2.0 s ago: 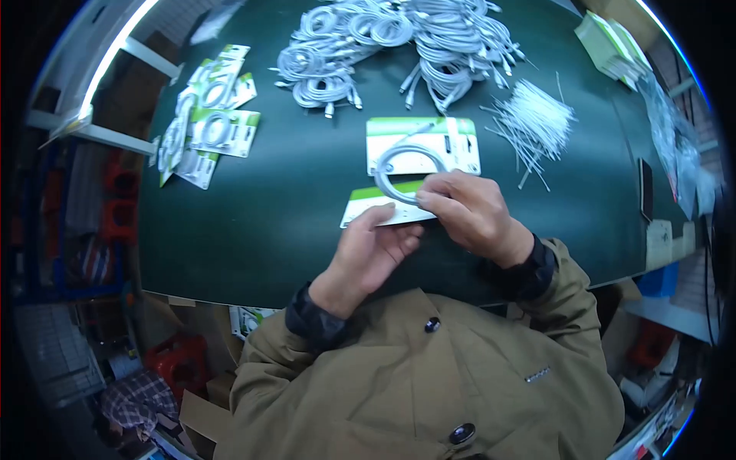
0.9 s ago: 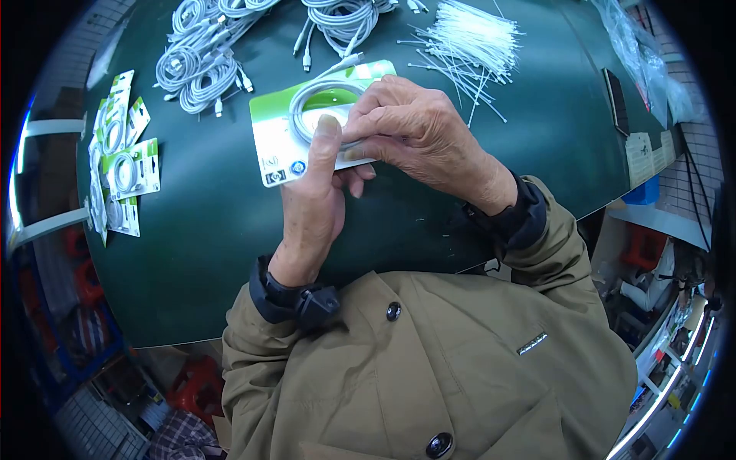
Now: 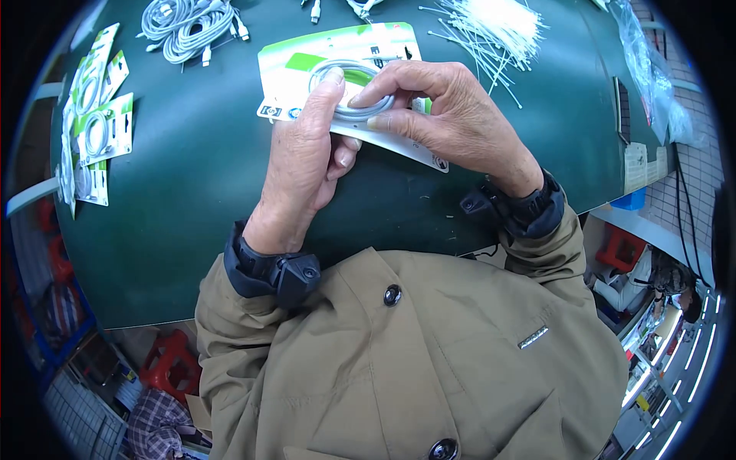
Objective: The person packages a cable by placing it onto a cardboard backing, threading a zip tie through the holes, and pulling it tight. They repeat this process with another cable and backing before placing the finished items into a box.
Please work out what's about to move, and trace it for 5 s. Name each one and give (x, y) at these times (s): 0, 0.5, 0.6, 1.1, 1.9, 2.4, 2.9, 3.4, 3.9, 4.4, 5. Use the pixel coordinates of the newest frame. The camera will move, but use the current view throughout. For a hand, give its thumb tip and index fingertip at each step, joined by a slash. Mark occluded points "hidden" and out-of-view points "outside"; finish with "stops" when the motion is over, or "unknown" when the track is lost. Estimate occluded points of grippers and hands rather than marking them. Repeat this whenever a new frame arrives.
green and white backing card: (357, 115) (361, 117) (360, 117) (358, 113) (323, 77) (329, 74) (333, 72) (337, 74) (331, 74) (389, 136) (453, 249)
coiled white USB cable: (351, 90) (357, 95) (359, 96) (354, 96) (293, 71) (305, 70) (307, 72) (315, 74) (313, 85) (387, 165) (524, 251)
white zip tie: hidden hidden hidden hidden hidden hidden (453, 46) (470, 38) (502, 22) (470, 38) (498, 133)
left hand: (333, 78)/(351, 86) (337, 72)/(355, 85) (340, 77)/(352, 79) (341, 91)/(352, 91) (281, 72)/(284, 62) (293, 69)/(294, 61) (294, 70)/(295, 64) (306, 73)/(307, 61) (301, 81)/(299, 69) (377, 160)/(378, 123) (406, 241)/(448, 216)
right hand: (371, 123)/(360, 105) (381, 126)/(364, 112) (385, 126)/(367, 114) (378, 129)/(365, 113) (481, 54)/(489, 48) (475, 42)/(480, 42) (471, 47)/(478, 43) (485, 36)/(481, 30) (509, 22)/(508, 17) (478, 33)/(478, 29) (497, 142)/(495, 125)

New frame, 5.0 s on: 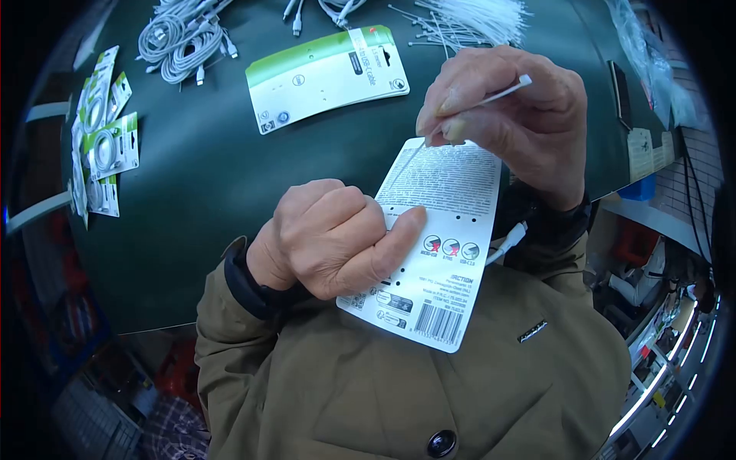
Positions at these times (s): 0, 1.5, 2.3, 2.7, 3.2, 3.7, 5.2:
green and white backing card: (430, 244) (379, 153) (325, 44) (304, 51) (307, 57) (308, 58) (322, 65)
coiled white USB cable: (506, 243) (392, 187) (314, 50) (295, 56) (303, 61) (306, 62) (322, 70)
white zip tie: (449, 120) (372, 111) (345, 120) (333, 144) (341, 151) (354, 162) (348, 120)
left hand: (386, 238)/(419, 209) (371, 173)/(361, 139) (303, 61)/(282, 43) (282, 60)/(270, 51) (290, 70)/(267, 52) (296, 70)/(273, 52) (308, 71)/(303, 63)
right hand: (449, 128)/(445, 112) (507, 30)/(499, 3) (365, 121)/(348, 105) (351, 150)/(331, 144) (348, 137)/(340, 136) (352, 148)/(345, 143) (370, 128)/(346, 112)

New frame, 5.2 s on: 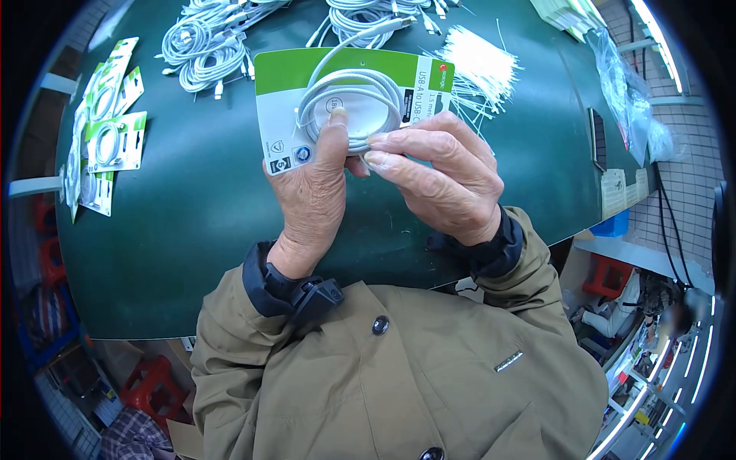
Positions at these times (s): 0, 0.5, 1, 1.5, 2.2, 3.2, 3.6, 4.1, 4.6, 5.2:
green and white backing card: (352, 106) (350, 103) (352, 104) (358, 104) (369, 115) (393, 128) (401, 141) (402, 141) (413, 143) (403, 126)
coiled white USB cable: (351, 110) (349, 109) (355, 110) (360, 113) (368, 122) (380, 136) (391, 151) (391, 152) (391, 132) (363, 113)
white zip tie: (370, 159) (372, 167) (371, 169) (368, 161) (370, 160) (375, 175) (370, 187) (382, 187) hidden hidden
left hand: (341, 109)/(334, 100) (338, 111)/(333, 104) (346, 116)/(340, 111) (350, 120)/(344, 115) (356, 148)/(369, 120) (374, 134)/(360, 112) (383, 143)/(370, 120) (383, 144)/(370, 119) (390, 134)/(385, 117) (356, 110)/(367, 114)
right hand: (385, 168)/(374, 152) (386, 154)/(377, 148) (385, 152)/(373, 147) (378, 159)/(373, 145) (385, 154)/(377, 144) (455, 134)/(429, 117) (429, 175)/(413, 159) (407, 185)/(394, 155) (394, 154)/(385, 125) (388, 159)/(368, 140)

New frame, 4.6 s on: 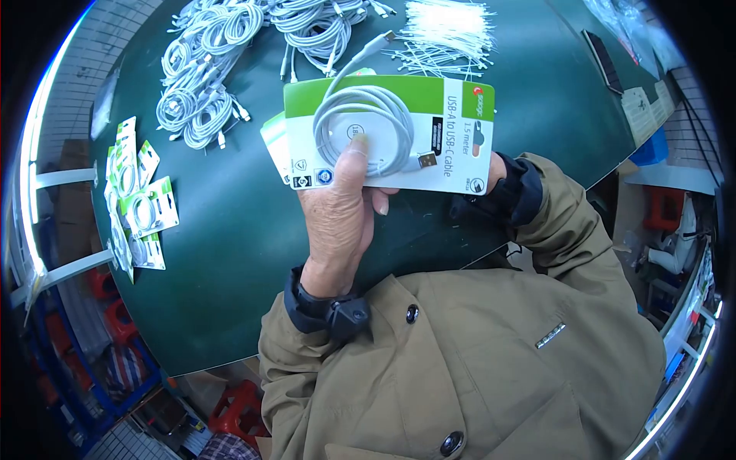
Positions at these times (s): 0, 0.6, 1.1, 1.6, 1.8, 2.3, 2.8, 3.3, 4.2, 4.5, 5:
green and white backing card: (388, 133) (378, 120) (385, 127) (370, 185) (357, 174) (338, 121) (350, 136) (366, 151) (355, 156) stops
coiled white USB cable: (363, 131) (337, 122) (345, 120) (392, 215) (368, 200) (324, 135) (339, 149) (355, 166) stops
left hand: (360, 135)/(356, 119) (326, 124)/(344, 121) (343, 131)/(350, 122) (378, 166)/(364, 170) (357, 151)/(347, 156) (332, 146)/(319, 127) (304, 159)/(238, 126) (340, 164)/(337, 123) (345, 171)/(339, 151) (340, 168)/(337, 156) (335, 169)/(332, 167)
right hand: (385, 146)/(364, 124) (384, 152)/(356, 142) (388, 162)/(368, 133) (382, 115)/(392, 126) (381, 131)/(389, 136) (380, 107)/(371, 92) (385, 116)/(372, 96) (379, 139)/(363, 101) (380, 144)/(378, 129) (380, 147)/(378, 134) (378, 150)/(379, 137)

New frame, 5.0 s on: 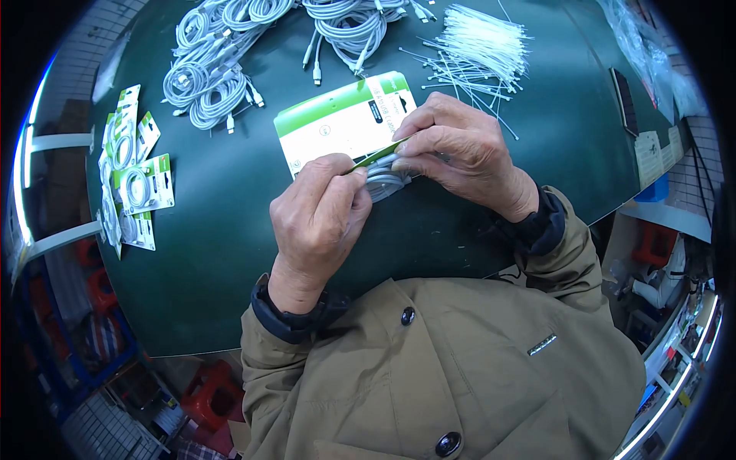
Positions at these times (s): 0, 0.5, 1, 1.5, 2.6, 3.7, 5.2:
green and white backing card: (377, 167) (398, 160) (420, 175) (431, 176) (447, 169) (452, 176) (449, 187)
coiled white USB cable: (381, 178) (385, 181) (406, 191) (417, 188) (431, 184) (437, 190) (438, 198)
white zip tie: hidden hidden (386, 164) (405, 160) (417, 154) (424, 159) (425, 165)
white zip tie: hidden hidden hidden hidden (453, 67) (480, 55) (421, 142)
left hand: (355, 178)/(354, 178) (352, 182)/(353, 182) (373, 192)/(375, 196) (384, 189)/(389, 190) (398, 183)/(404, 181) (404, 192)/(412, 189) (406, 195)/(414, 196)
right hand: (403, 165)/(408, 153) (472, 77)/(473, 72) (452, 90)/(456, 73) (449, 83)/(453, 77) (457, 70)/(454, 65) (478, 55)/(475, 57) (418, 125)/(416, 125)

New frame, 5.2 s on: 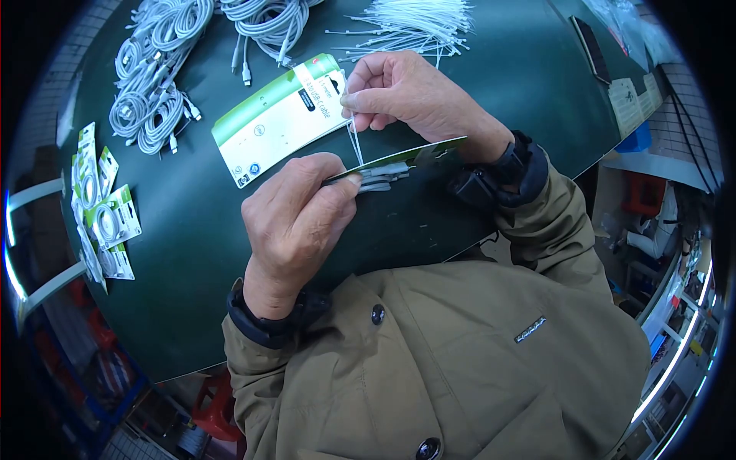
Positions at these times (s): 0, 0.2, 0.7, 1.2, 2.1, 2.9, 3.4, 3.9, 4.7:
green and white backing card: (385, 164) (386, 163) (385, 164) (387, 165) (370, 176) (309, 162) (307, 165) (336, 196) (336, 201)
coiled white USB cable: (375, 179) (375, 179) (375, 180) (376, 181) (356, 199) (307, 174) (303, 175) (333, 193) (335, 190)
white zip tie: (353, 122) (353, 121) (353, 125) (364, 165) (328, 163) (265, 132) (266, 132) (303, 150) (304, 151)
left hand: (341, 182)/(344, 183) (340, 182)/(343, 183) (340, 181)/(343, 182) (342, 183)/(347, 179) (324, 193)/(324, 180) (279, 169)/(276, 154) (279, 171)/(275, 155) (312, 183)/(313, 163) (314, 179)/(314, 162)
right hand: (345, 104)/(346, 105) (348, 106)/(346, 105) (348, 111)/(347, 109) (350, 134)/(341, 129) (358, 92)/(347, 85) (325, 166)/(319, 141) (320, 161)/(312, 146) (317, 158)/(308, 139) (341, 162)/(313, 151)

